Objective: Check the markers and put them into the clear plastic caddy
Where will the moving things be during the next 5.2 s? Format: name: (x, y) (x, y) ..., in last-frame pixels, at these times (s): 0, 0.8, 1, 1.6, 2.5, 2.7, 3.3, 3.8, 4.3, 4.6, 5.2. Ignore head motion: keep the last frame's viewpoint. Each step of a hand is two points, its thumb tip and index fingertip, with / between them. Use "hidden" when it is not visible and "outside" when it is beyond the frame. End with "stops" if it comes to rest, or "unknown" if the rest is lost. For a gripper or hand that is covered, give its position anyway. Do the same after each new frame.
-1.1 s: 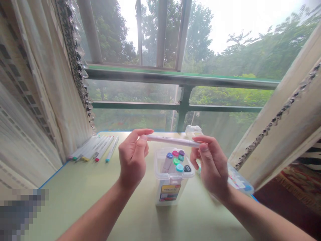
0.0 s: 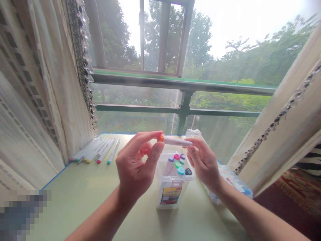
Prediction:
white marker with orange ends: (176, 141) (175, 145) (179, 146) (175, 144) (173, 139) (168, 137) (175, 143) (168, 139) (170, 139) (173, 140) (179, 139)
left hand: (160, 143)/(161, 135) (151, 134)/(154, 137) (156, 135)/(155, 146) (157, 135)/(153, 142) (153, 131)/(150, 138) (151, 131)/(149, 138) (168, 145)/(161, 147) (147, 133)/(148, 136) (151, 135)/(151, 141) (154, 134)/(155, 138) (163, 139)/(162, 138)
right hand: (189, 147)/(184, 143) (190, 156)/(193, 150) (194, 159)/(197, 149) (190, 156)/(192, 149) (191, 150)/(190, 140) (187, 147)/(184, 140) (185, 148)/(182, 143) (190, 151)/(187, 141) (192, 148)/(190, 141) (194, 146)/(192, 141) (203, 140)/(202, 134)

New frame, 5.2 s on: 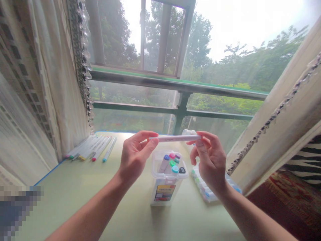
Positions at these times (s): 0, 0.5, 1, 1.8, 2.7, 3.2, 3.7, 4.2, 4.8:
white marker with orange ends: (175, 139) (178, 139) (180, 137) (159, 128) (171, 140) (173, 143) (172, 145) (170, 145) (165, 158)
left hand: (160, 138)/(159, 138) (160, 138)/(158, 137) (156, 135)/(156, 139) (140, 126)/(143, 150) (142, 135)/(147, 149) (145, 137)/(148, 151) (146, 138)/(148, 152) (147, 139)/(149, 153) (158, 143)/(152, 154)
right hand: (198, 140)/(197, 135) (201, 140)/(198, 139) (203, 141)/(203, 130) (173, 107)/(174, 114) (188, 117)/(183, 114) (189, 121)/(186, 120) (188, 123)/(186, 123) (183, 125)/(181, 123) (177, 144)/(173, 141)

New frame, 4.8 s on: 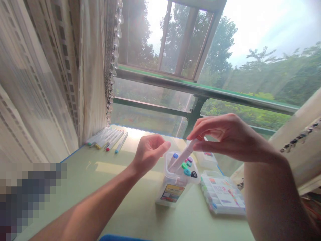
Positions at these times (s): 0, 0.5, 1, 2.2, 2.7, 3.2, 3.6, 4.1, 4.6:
white marker with orange ends: (181, 159) (176, 167) (172, 173) (170, 178) (169, 179) (171, 183) stops
left hand: (171, 143)/(164, 153) (172, 144)/(164, 154) (169, 142)/(163, 154) (169, 142)/(163, 154) (173, 145)/(165, 153) (178, 148)/(171, 155) (172, 149)/(174, 162) (171, 146)/(172, 150) (171, 166)/(175, 168)
right hand: (193, 148)/(189, 144) (185, 157)/(179, 153) (184, 159)/(179, 161) (182, 165)/(177, 167) (182, 161)/(178, 166) (184, 156)/(187, 161) (185, 156)/(188, 162) (181, 142)/(189, 148) (206, 166)/(191, 159)

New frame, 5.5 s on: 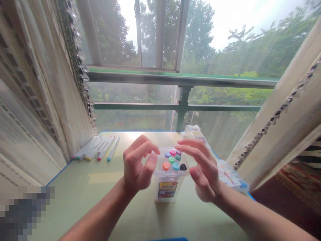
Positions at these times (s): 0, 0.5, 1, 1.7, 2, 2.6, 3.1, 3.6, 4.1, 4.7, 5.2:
left hand: (155, 154)/(158, 159) (151, 141)/(158, 146) (152, 141)/(157, 148) (147, 139)/(149, 130) (150, 139)/(151, 132) (154, 143)/(153, 129) (155, 144)/(154, 129) (154, 146)/(158, 133) (156, 147)/(159, 144) (159, 172)/(158, 136) (171, 175)/(164, 140)
right hand: (191, 170)/(177, 150) (186, 144)/(174, 145) (185, 144)/(173, 145) (185, 146)/(175, 137) (185, 147)/(181, 129) (184, 148)/(179, 131) (184, 150)/(183, 129) (185, 151)/(185, 129) (192, 186)/(183, 131) (174, 173)/(181, 136) (176, 175)/(175, 140)

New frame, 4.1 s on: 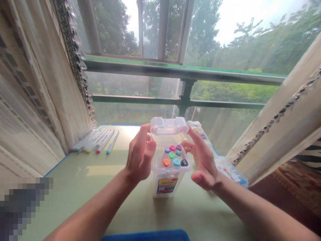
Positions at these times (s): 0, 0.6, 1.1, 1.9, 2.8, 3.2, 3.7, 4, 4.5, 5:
left hand: (156, 141)/(159, 138) (158, 166)/(158, 129) (171, 169)/(164, 133) (173, 170)/(171, 140) (173, 170)/(172, 141) (172, 170)/(171, 141) (173, 169)/(171, 140) (173, 169)/(171, 141) (173, 166)/(171, 139) (175, 164)/(172, 138)
right hand: (192, 181)/(185, 125) (173, 168)/(182, 130) (176, 169)/(176, 134) (186, 167)/(175, 138) (182, 166)/(174, 141) (171, 173)/(180, 136) (170, 171)/(173, 150) (171, 171)/(176, 160) (176, 175)/(174, 172) (178, 178)/(174, 175)

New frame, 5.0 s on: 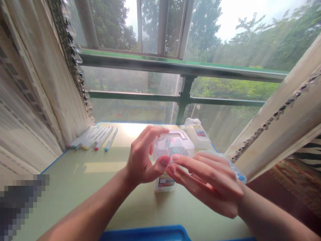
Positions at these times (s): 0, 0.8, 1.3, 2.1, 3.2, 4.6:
clear plastic marker caddy with hinged lid: (169, 165) (168, 167) (168, 168) (171, 169) (169, 173) (166, 156)
left hand: (174, 161)/(171, 135) (174, 154)/(168, 134) (175, 164)/(172, 136) (184, 171)/(175, 140) (171, 151)/(171, 136) (166, 147)/(156, 119)
right hand: (177, 174)/(173, 171) (183, 175)/(179, 180) (181, 157)/(184, 146) (178, 170)/(177, 134) (177, 158)/(174, 135) (168, 150)/(168, 126)

